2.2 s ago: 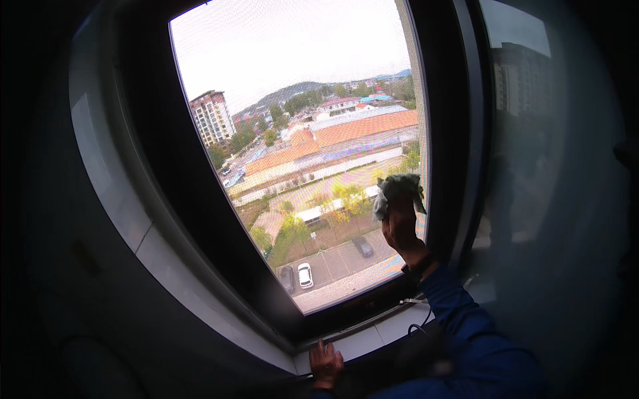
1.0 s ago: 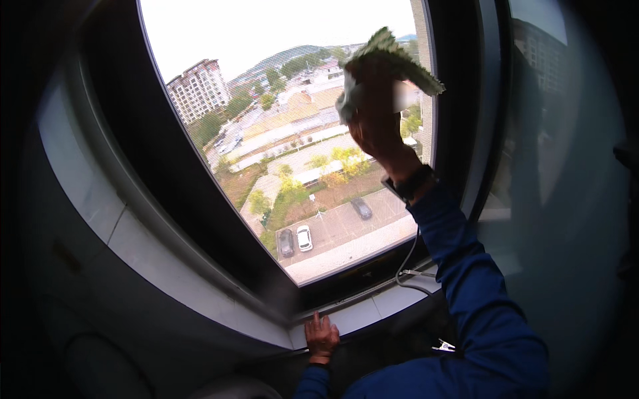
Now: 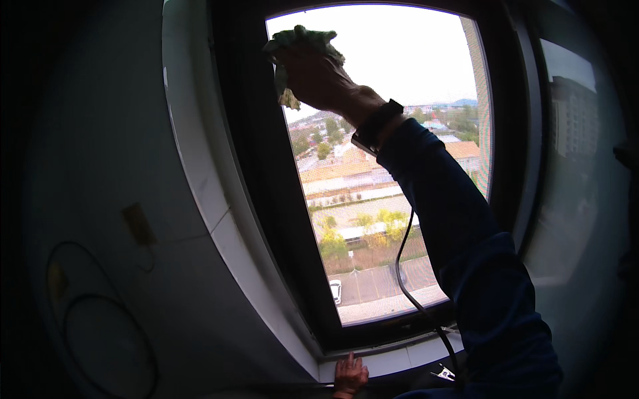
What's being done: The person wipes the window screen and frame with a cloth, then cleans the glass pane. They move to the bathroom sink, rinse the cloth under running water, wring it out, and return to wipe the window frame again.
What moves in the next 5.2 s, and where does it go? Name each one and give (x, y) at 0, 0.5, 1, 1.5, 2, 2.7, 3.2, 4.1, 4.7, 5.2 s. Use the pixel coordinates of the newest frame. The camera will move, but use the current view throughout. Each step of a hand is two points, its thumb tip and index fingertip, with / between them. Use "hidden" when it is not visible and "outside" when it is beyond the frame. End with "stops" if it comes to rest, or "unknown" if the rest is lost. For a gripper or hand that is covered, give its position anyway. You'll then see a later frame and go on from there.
green and white striped cloth: (300, 50) (327, 154) (363, 216) (388, 269) (393, 250) (359, 316) (412, 292) (407, 315) (456, 250) (443, 300)
right hand: (284, 64)/(276, 50) (313, 184)/(305, 168) (355, 232)/(350, 214) (373, 285)/(370, 269) (373, 266)/(374, 247) (357, 330)/(345, 320) (401, 306)/(395, 298) (400, 325)/(394, 319) (433, 257)/(449, 243) (430, 297)/(430, 296)

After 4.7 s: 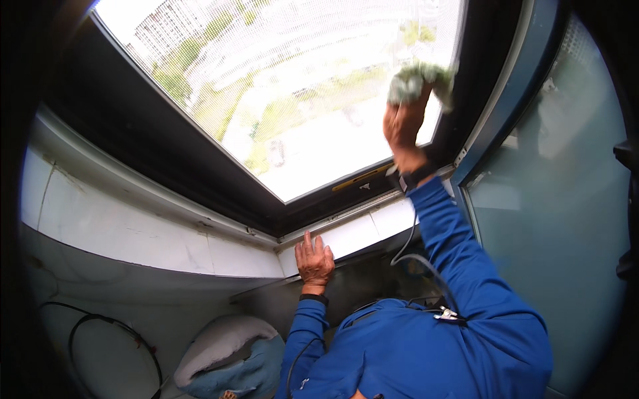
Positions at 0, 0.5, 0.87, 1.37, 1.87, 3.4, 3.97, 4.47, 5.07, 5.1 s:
green and white striped cloth: (421, 83) (409, 149) (447, 68) (421, 113) (377, 181) (425, 82) hidden (380, 174) (417, 234) (418, 235)
left hand: (327, 248)/(317, 236) (326, 247)/(317, 236) (326, 247)/(317, 236) (326, 245)/(318, 235) (336, 240)/(327, 226) (336, 237)/(327, 221) (328, 238)/(324, 226) (330, 236)/(324, 225) (407, 244)/(418, 235) (406, 243)/(419, 234)
right hand: (387, 92)/(408, 71) (391, 145)/(390, 143) (407, 31)/(440, 31) (402, 116)/(417, 101) (400, 146)/(392, 130) (417, 87)/(432, 74) unknown

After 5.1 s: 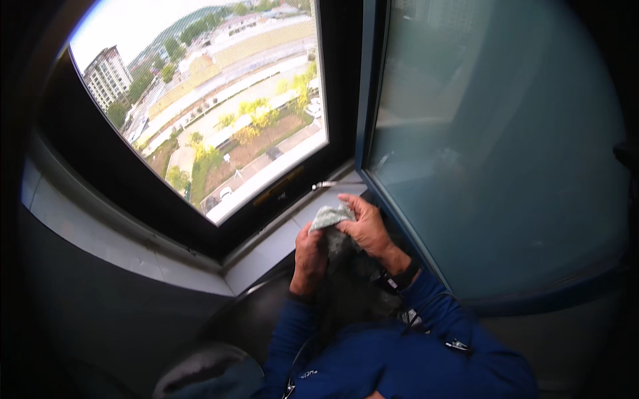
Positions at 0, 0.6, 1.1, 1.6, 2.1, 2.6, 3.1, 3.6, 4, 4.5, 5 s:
green and white striped cloth: (330, 217) (349, 221) (337, 222) (340, 146) (362, 16) outside outside (393, 0) (385, 73) (380, 120) (372, 152)
blue-framed frosted glass window sash: (489, 135) (489, 135) (489, 135) (510, 115) (526, 85) (528, 77) (523, 88) (510, 91) (512, 92) (504, 122) (502, 122)
left hand: (321, 226)/(331, 217) (322, 235)/(338, 230) (325, 215)/(345, 201) (347, 136)/(345, 140) (381, 22)/(374, 8) outside unknown
right hand: (333, 224)/(334, 199) (332, 254)/(321, 229) (395, 308)/(391, 289) (482, 317)/(476, 309) (504, 306)/(515, 287) (494, 296)/(507, 287) (495, 296)/(506, 289) (499, 297)/(507, 289) (500, 297)/(507, 289) (513, 307)/(518, 297) (531, 303)/(533, 293)

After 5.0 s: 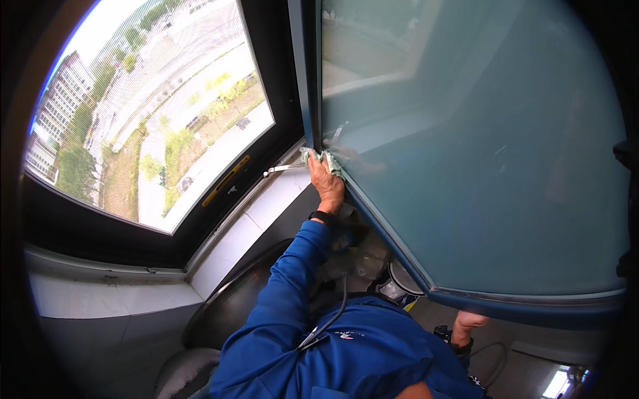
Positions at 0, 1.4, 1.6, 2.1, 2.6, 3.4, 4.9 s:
blue-framed frosted glass window sash: (464, 125) (505, 42) (511, 42) (516, 38) (507, 31) (499, 22) (513, 29)
right hand: (481, 304)/(485, 293) (463, 278)/(474, 268) (461, 275)/(473, 265) (459, 269)/(470, 261) (457, 266)/(468, 257) (452, 262)/(463, 254) (472, 277)/(473, 261)

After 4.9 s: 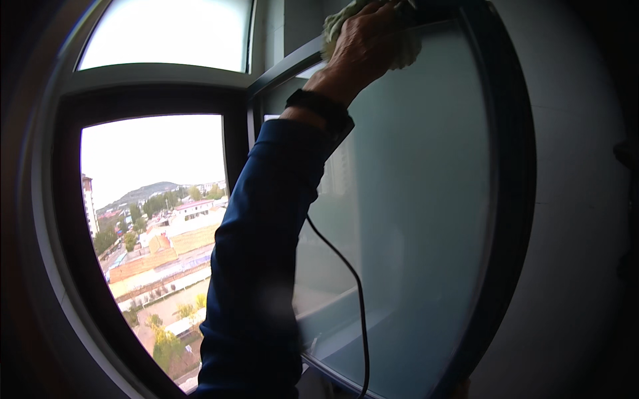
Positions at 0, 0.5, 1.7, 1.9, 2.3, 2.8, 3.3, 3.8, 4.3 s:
green and white striped cloth: (367, 25) (266, 78) (250, 120) (266, 104) (327, 68) (330, 65) (294, 87) (381, 232) (388, 113)
blue-framed frosted glass window sash: (399, 209) (407, 208) (406, 210) (396, 208) (390, 209) (379, 213) (372, 213) (362, 212) (364, 227)
left hand: (394, 34)/(391, 24) (284, 87)/(284, 69) (268, 109)/(268, 112) (276, 90)/(282, 100) (348, 76)/(346, 63) (346, 92)/(353, 72) (322, 92)/(318, 78) (399, 271)/(416, 230) (416, 182)/(424, 149)
right hand: (455, 385)/(456, 377) (453, 388)/(463, 377) (445, 392)/(460, 382) (441, 395)/(457, 385) (445, 391)/(456, 382) (443, 390)/(446, 383) (430, 396)/(444, 384) outside/(429, 380) outside/(432, 383)

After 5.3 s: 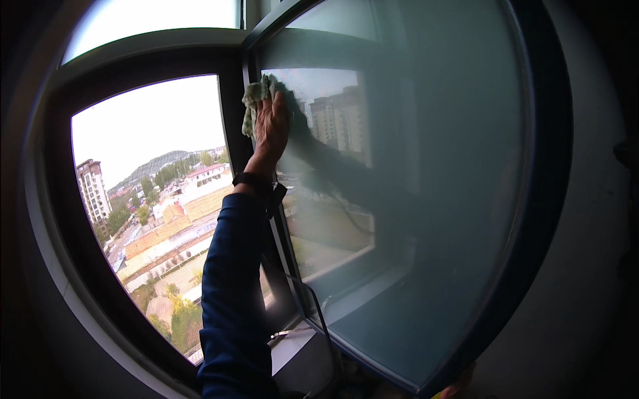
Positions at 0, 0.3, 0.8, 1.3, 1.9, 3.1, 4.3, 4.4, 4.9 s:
green and white striped cloth: (262, 100) (270, 126) (273, 170) (301, 177) (320, 160) (340, 248) (475, 189) (455, 275) (449, 234)
blue-framed frosted glass window sash: (409, 180) (408, 184) (415, 191) (416, 193) (412, 194) (438, 204) (402, 189) (409, 201) (412, 184)
left hand: (285, 100)/(276, 81) (292, 148)/(289, 131) (295, 186)/(291, 168) (327, 199)/(322, 167) (340, 189)/(353, 166) (367, 275)/(361, 236) (525, 256)/(494, 178) (484, 335)/(469, 273) (449, 298)/(470, 270)
right hand: (444, 384)/(461, 361) (445, 382)/(464, 361) (456, 384)/(469, 363) (458, 385)/(468, 364) (456, 387)/(473, 363) (467, 380)/(467, 364) (466, 363)/(465, 344) (464, 362)/(465, 345) (466, 382)/(473, 339)

